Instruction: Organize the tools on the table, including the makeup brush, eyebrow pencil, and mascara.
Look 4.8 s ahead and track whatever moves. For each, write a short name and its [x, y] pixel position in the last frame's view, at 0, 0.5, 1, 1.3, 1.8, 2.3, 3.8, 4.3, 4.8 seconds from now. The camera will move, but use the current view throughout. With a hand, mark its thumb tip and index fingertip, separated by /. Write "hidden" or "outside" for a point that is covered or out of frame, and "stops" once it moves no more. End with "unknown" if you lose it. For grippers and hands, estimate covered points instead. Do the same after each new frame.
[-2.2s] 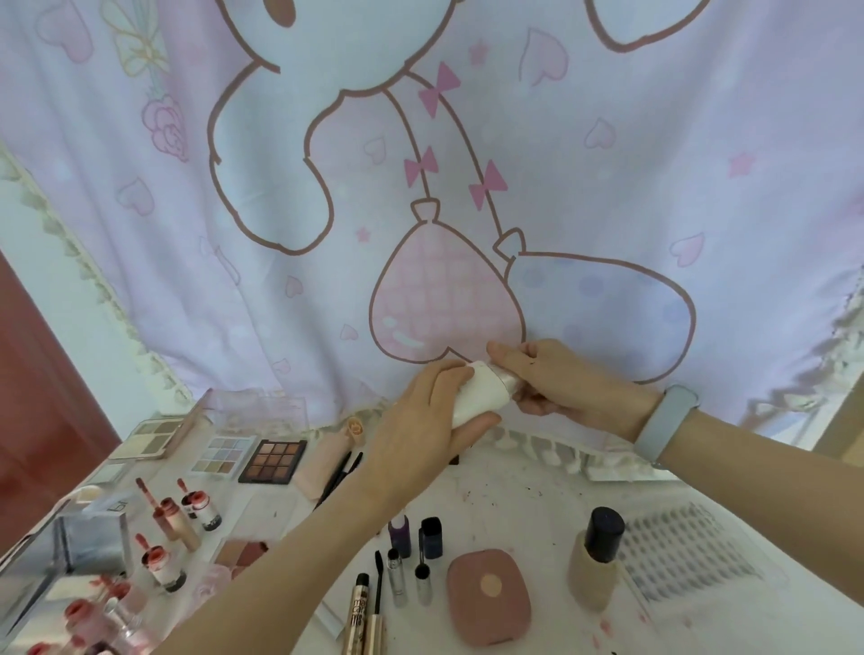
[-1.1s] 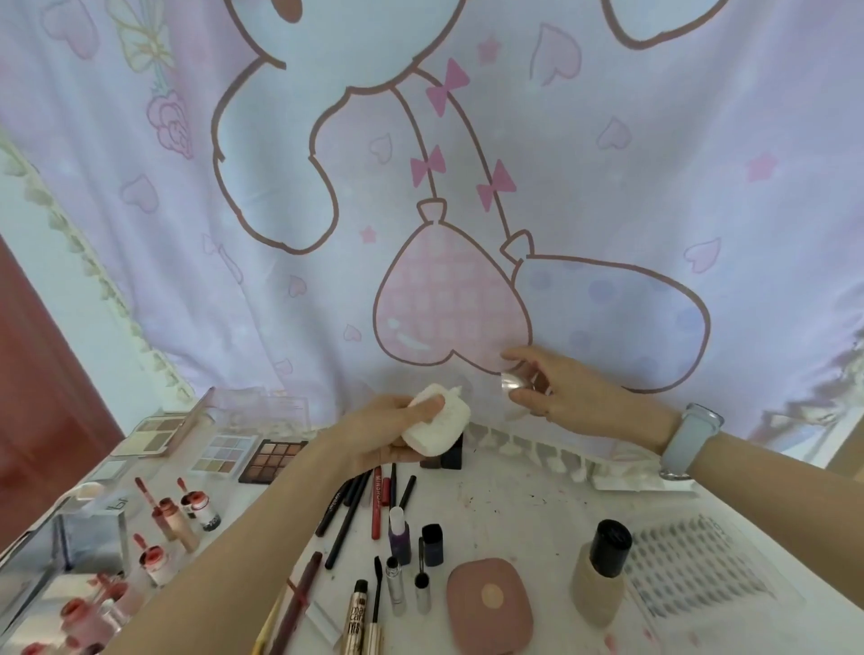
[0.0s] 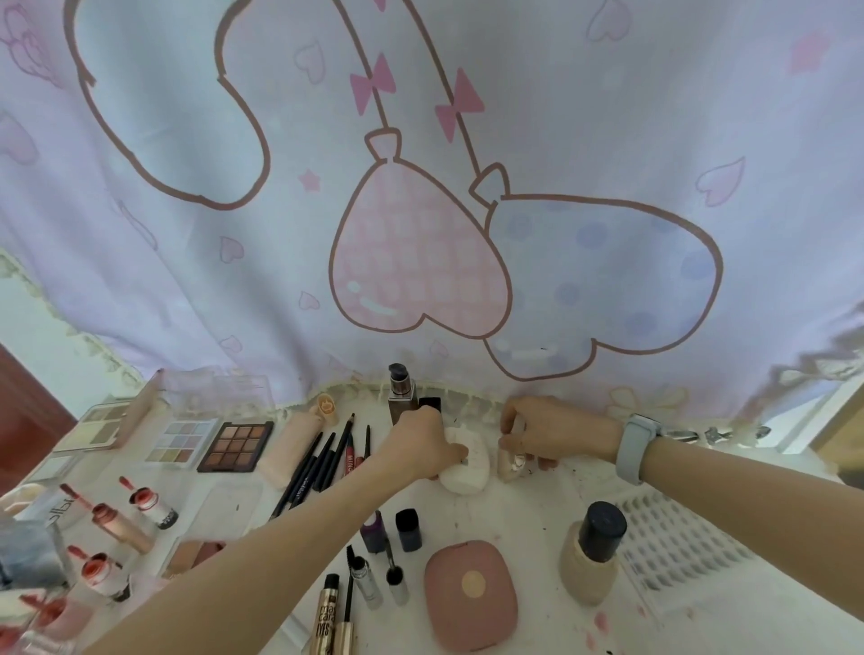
white squat cosmetic bottle: [466, 462] [473, 456] [476, 443] [472, 449] stops
beige foundation bottle: [589, 566] [589, 566] [589, 566] [589, 566] [589, 566] [596, 565] [591, 552] stops
black foundation cap with applicator: [601, 531] [601, 531] [601, 531] [601, 531] [599, 526] [614, 520] [609, 511] stops
left hand: [463, 445]/[444, 449] [468, 477]/[462, 428] [473, 448]/[465, 411] [480, 428]/[472, 409] [592, 573]/[550, 499] [608, 579]/[577, 561] [598, 572]/[566, 551] stops
right hand: [497, 437]/[504, 433] [505, 455]/[501, 431] [502, 427]/[502, 415] [530, 399]/[520, 403] [578, 526]/[577, 508] [600, 521]/[604, 515] [577, 501]/[598, 471] [620, 511]/[593, 488] [636, 499]/[588, 492]

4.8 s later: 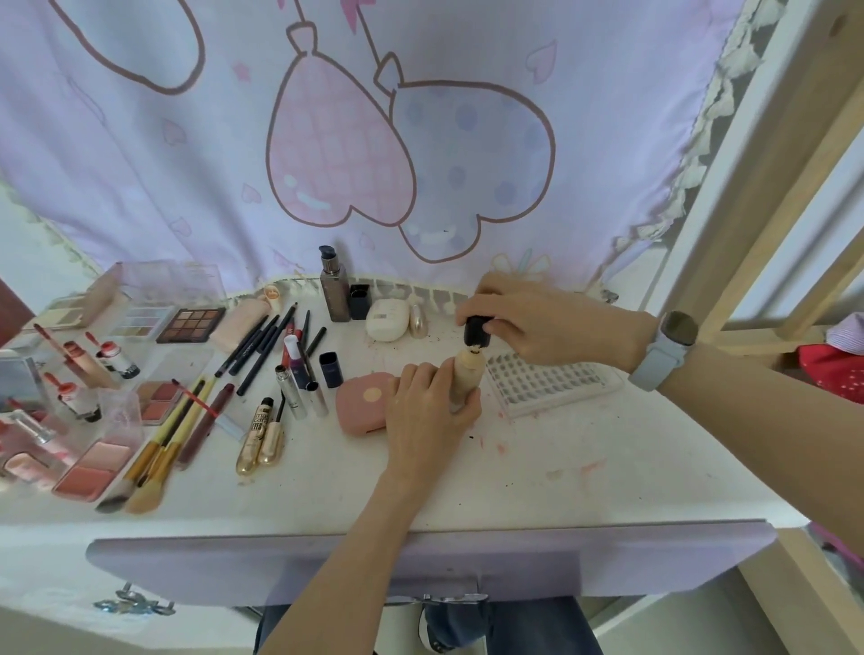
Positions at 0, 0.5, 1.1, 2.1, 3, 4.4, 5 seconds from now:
beige foundation bottle: [467, 373] [466, 373] [464, 375] [457, 371] [433, 335] [435, 324] [435, 324]
black foundation cap with applicator: [477, 332] [473, 327] [465, 336] [532, 293] [475, 325] [461, 338] [461, 338]
pink cushion compact: [365, 404] [365, 404] [365, 404] [365, 404] [365, 404] [373, 397] [392, 420]
left hand: [468, 386]/[451, 377] [466, 386]/[450, 381] [466, 386]/[449, 382] [462, 382]/[443, 383] [434, 337]/[426, 354] [403, 421]/[403, 400] [391, 450]/[372, 398]
right hand: [487, 318]/[457, 319] [488, 311]/[450, 316] [479, 321]/[444, 335] [539, 297]/[533, 278] [468, 335]/[469, 317] [453, 389]/[437, 373] [402, 446]/[391, 396]

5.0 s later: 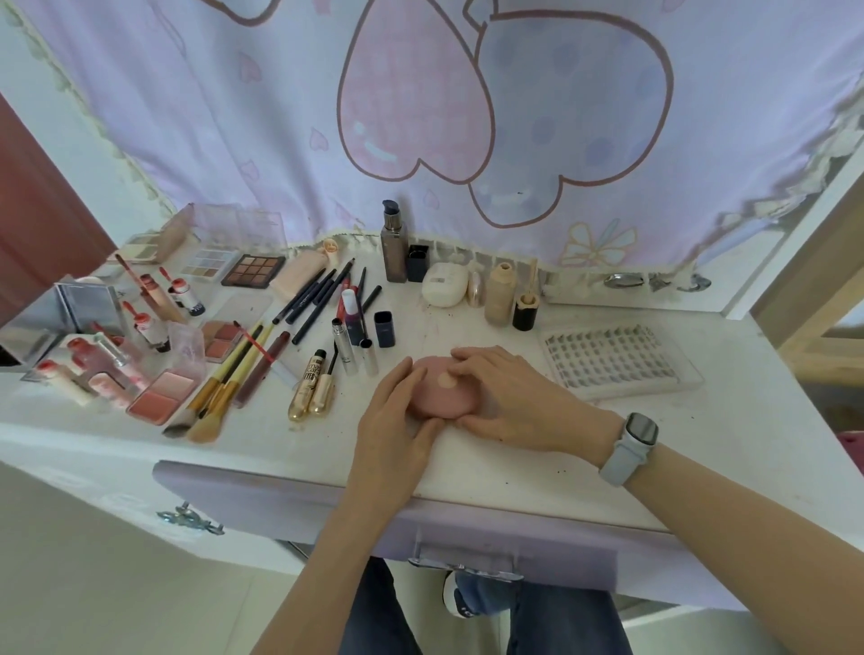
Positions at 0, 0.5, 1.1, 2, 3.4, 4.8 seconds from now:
pink cushion compact: [444, 388] [452, 356] [466, 395] [442, 395] [441, 351] [440, 354]
false eyelash tray: [614, 359] [614, 359] [614, 359] [614, 359] [614, 359] [634, 387]
clear eyelash tray lid: [618, 359] [618, 359] [618, 359] [618, 359] [618, 359] [638, 382]
left hand: [439, 417]/[424, 363] [447, 346]/[431, 316] [476, 424]/[475, 366] [446, 425]/[423, 353] [455, 411]/[433, 359] [656, 371]/[576, 311]
right hand: [450, 415]/[443, 363] [469, 372]/[460, 358] [504, 402]/[485, 374] [472, 423]/[480, 409] [495, 314]/[488, 348] [698, 382]/[671, 381]

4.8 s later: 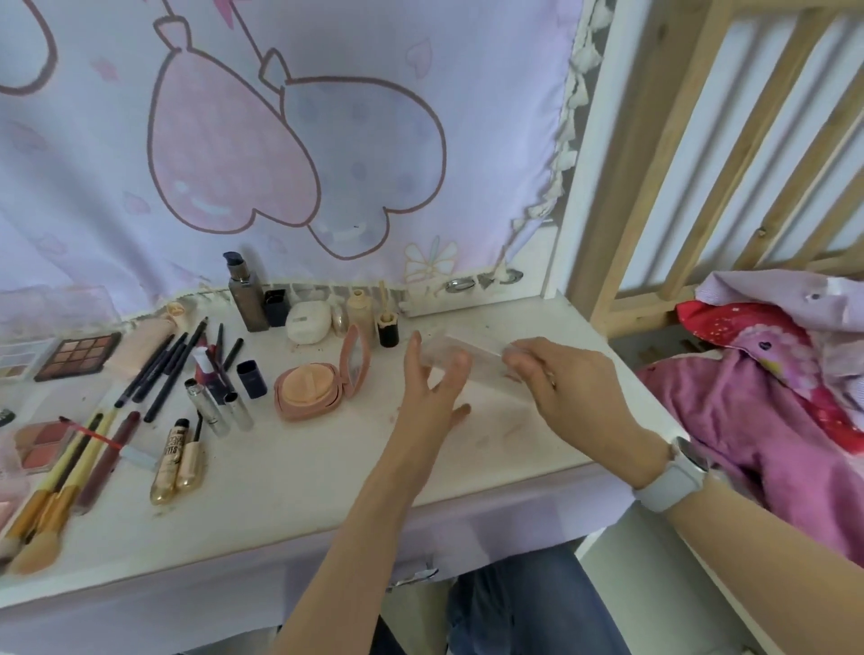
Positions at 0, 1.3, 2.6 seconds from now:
false eyelash tray: [475, 366] [510, 356] [479, 354]
clear eyelash tray lid: [475, 361] [513, 341] [569, 320]
left hand: [480, 347]/[422, 317] [499, 300]/[440, 270] [482, 349]/[427, 323]
right hand: [512, 347]/[502, 354] [533, 343]/[511, 351] [577, 312]/[570, 313]

